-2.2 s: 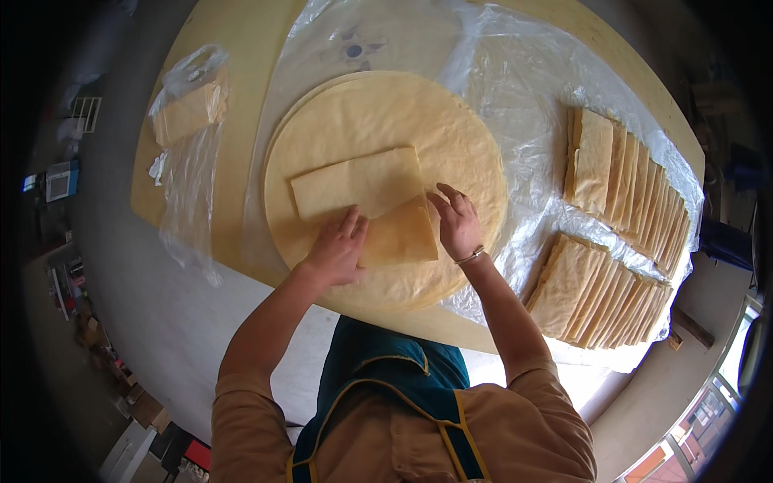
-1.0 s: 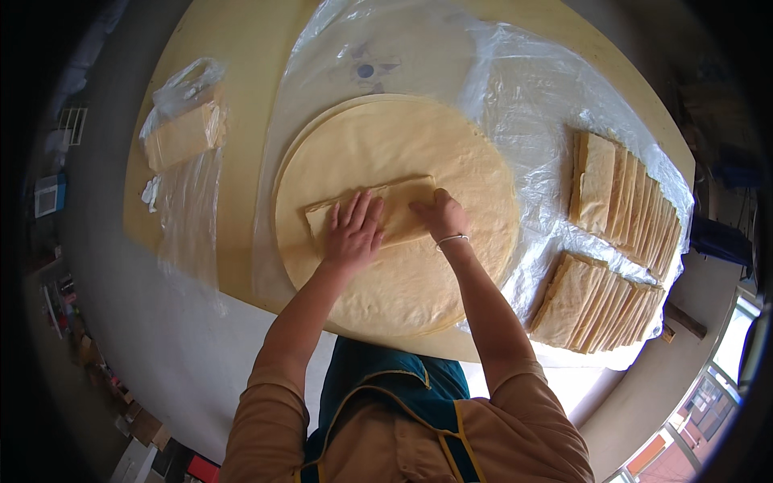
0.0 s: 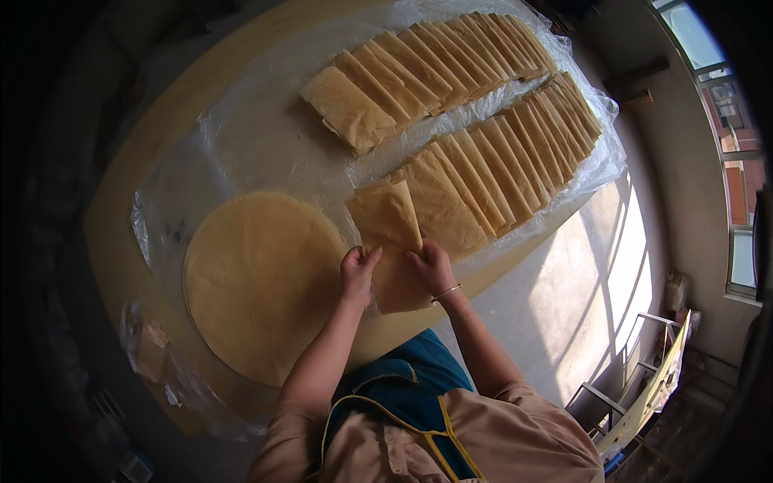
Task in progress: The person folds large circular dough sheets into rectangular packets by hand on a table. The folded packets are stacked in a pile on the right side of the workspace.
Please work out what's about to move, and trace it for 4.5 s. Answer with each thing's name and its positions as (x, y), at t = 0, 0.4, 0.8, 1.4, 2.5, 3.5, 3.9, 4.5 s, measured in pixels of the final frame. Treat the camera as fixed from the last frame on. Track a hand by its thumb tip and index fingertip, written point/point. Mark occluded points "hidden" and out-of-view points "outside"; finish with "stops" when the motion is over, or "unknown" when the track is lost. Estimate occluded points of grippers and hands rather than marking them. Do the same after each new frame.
thin tan dough sheet: (393, 244) (424, 218) stops
thin tan dough sheet: (266, 285) (266, 285) (266, 285) (266, 285) (270, 300) (275, 294) (275, 294) (270, 288)
left hand: (377, 250)/(371, 257) (417, 234)/(401, 195) (417, 238)/(401, 196) (378, 269)/(357, 236) (287, 368)/(287, 363) (278, 322)/(243, 319) (280, 325)/(247, 322) (265, 328)/(233, 316)
right hand: (404, 255)/(409, 250) (439, 226)/(443, 207) (432, 268)/(429, 241) (419, 261)/(416, 240) (368, 288)/(371, 296) (339, 317)/(340, 312) (330, 355)/(304, 334) (301, 217)/(297, 192)

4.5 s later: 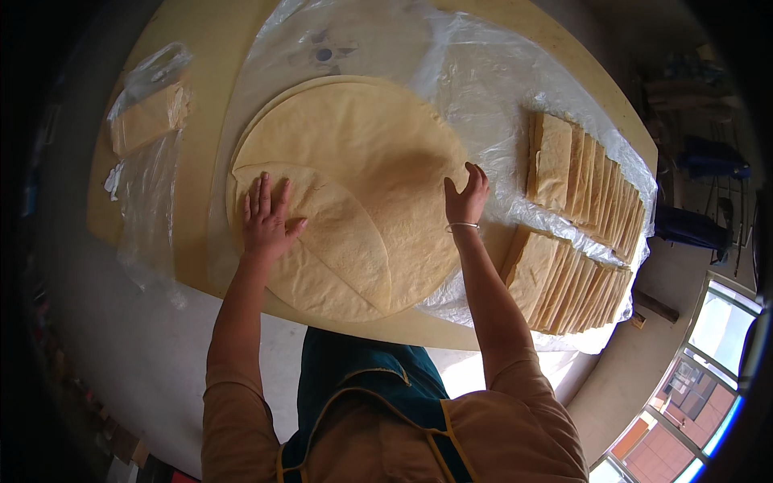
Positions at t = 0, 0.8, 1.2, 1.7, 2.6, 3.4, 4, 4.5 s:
thin tan dough sheet: (353, 197) (335, 209) (337, 207) (348, 209) (345, 222) (336, 199) (337, 191) (334, 192)
left hand: (301, 221)/(287, 180) (350, 157)/(347, 158) (339, 162)/(324, 154) (376, 162)/(363, 120) (343, 304)/(350, 286) (322, 269)/(295, 248) (356, 261)/(344, 231) (305, 208)/(277, 181)
right hand: (446, 180)/(467, 163) (380, 232)/(382, 220) (373, 214)/(371, 176) (398, 257)/(396, 222) (422, 265)/(420, 262) (397, 220)/(408, 223) (381, 233)/(381, 199) (354, 162)/(371, 121)

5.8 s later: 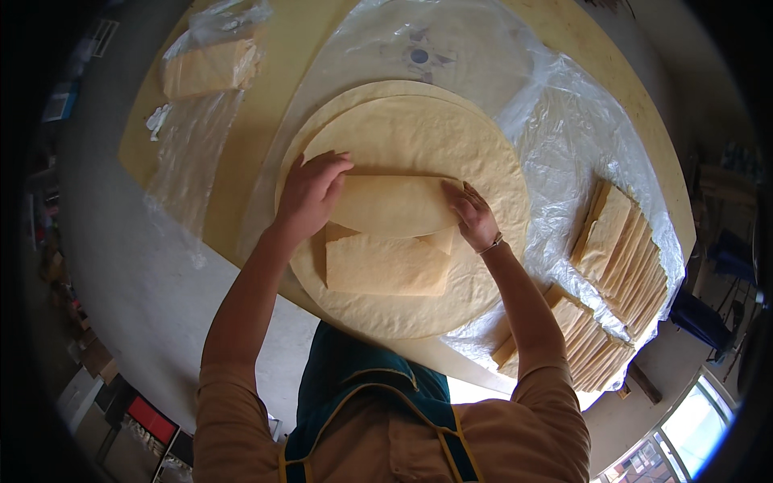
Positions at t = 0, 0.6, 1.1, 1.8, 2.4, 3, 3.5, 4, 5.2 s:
thin tan dough sheet: (388, 232) (388, 240) (386, 238) (391, 219) (393, 203) (392, 205) (412, 200) (552, 273) (588, 221)
left hand: (341, 179)/(346, 164) (395, 234)/(392, 186) (373, 282)/(381, 245) (363, 249)/(369, 235) (400, 217)/(407, 183) (385, 217)/(373, 172) (416, 247)/(399, 228) (531, 276)/(542, 264) (558, 225)/(577, 194)
right hand: (458, 207)/(450, 198) (450, 228)/(438, 213) (410, 233)/(408, 201) (428, 277)/(425, 237) (437, 201)/(446, 205) (425, 202)/(433, 168) (436, 237)/(440, 229) (528, 361)/(544, 360) (599, 245)/(595, 246)

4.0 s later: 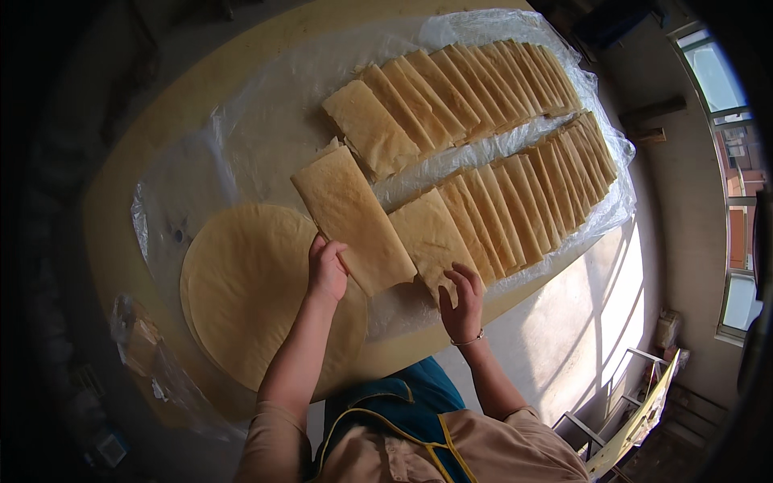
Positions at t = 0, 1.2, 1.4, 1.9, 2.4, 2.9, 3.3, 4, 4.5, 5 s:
thin tan dough sheet: (353, 220) (364, 135) (362, 131) stops
thin tan dough sheet: (268, 290) (268, 290) (268, 290) (268, 290) (272, 309) (263, 315) (255, 313) (248, 322) (260, 319) (265, 305)
left hand: (342, 245)/(342, 225) (356, 170)/(337, 137) (360, 165)/(337, 134) (260, 261)/(248, 250) (307, 392)/(307, 390) (278, 386)/(276, 381) (244, 387)/(246, 376) (245, 365)/(218, 372) (241, 378)/(237, 369) (262, 331)/(226, 325)
right hand: (442, 287)/(448, 272) (398, 130)/(403, 131) (399, 126)/(403, 129) (356, 252)/(356, 240) (367, 299)/(374, 304) (363, 370)/(339, 351) (342, 337)/(349, 333) (321, 349)/(321, 342) (319, 393)/(309, 377) (325, 347)/(337, 349)

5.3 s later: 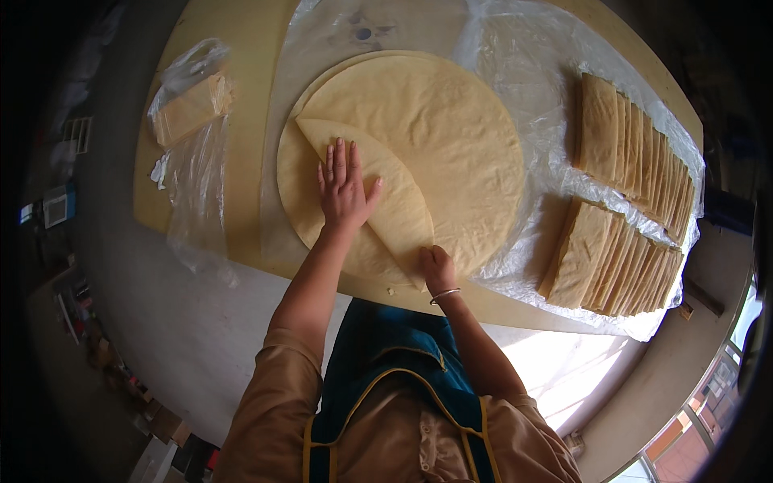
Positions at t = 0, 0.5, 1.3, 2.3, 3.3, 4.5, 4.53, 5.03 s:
thin tan dough sheet: (408, 168) (409, 164) (412, 166) (400, 170) (402, 185) (399, 173) stops
left hand: (377, 180)/(353, 145) (381, 180)/(358, 145) (405, 194)/(398, 159) (435, 135)/(433, 105) (382, 274)/(397, 241) (375, 254)/(372, 247) (375, 253)/(369, 245) (397, 244)/(398, 221)
right hand: (421, 248)/(424, 259) (377, 267)/(380, 227) (516, 156)/(520, 153) (434, 178)/(439, 139) (475, 214)/(485, 209) (468, 207)/(477, 212) (468, 207)/(477, 212) (467, 205)/(474, 190)

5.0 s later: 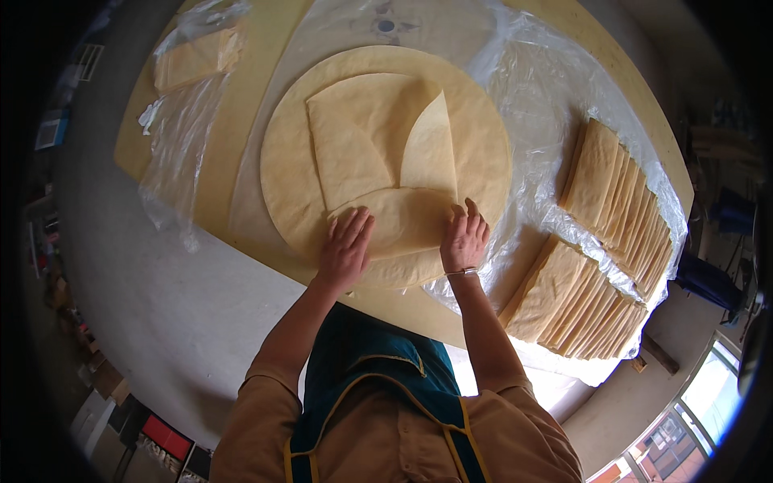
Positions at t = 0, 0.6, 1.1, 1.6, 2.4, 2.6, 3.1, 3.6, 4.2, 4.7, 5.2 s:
thin tan dough sheet: (385, 171) (384, 172) (390, 200) (399, 206) (392, 199) (393, 195) (391, 170) (395, 167) (394, 170) (503, 237) (513, 254)
left hand: (365, 243)/(371, 220) (330, 160)/(317, 145) (329, 165)/(326, 158) (379, 192)/(387, 157) (383, 246)/(392, 220) (381, 241)/(388, 212) (373, 164)/(362, 152) (396, 175)/(398, 139) (384, 180)/(384, 141) (489, 262)/(490, 237) (498, 264)/(493, 221)
right hand: (444, 220)/(455, 206) (449, 142)/(458, 124) (449, 166)/(440, 154) (452, 164)/(440, 156) (420, 206)/(425, 166) (424, 209)/(427, 171) (448, 163)/(453, 174) (453, 161)/(457, 170) (440, 155)/(435, 150) (469, 305)/(484, 297) (498, 312)/(523, 300)

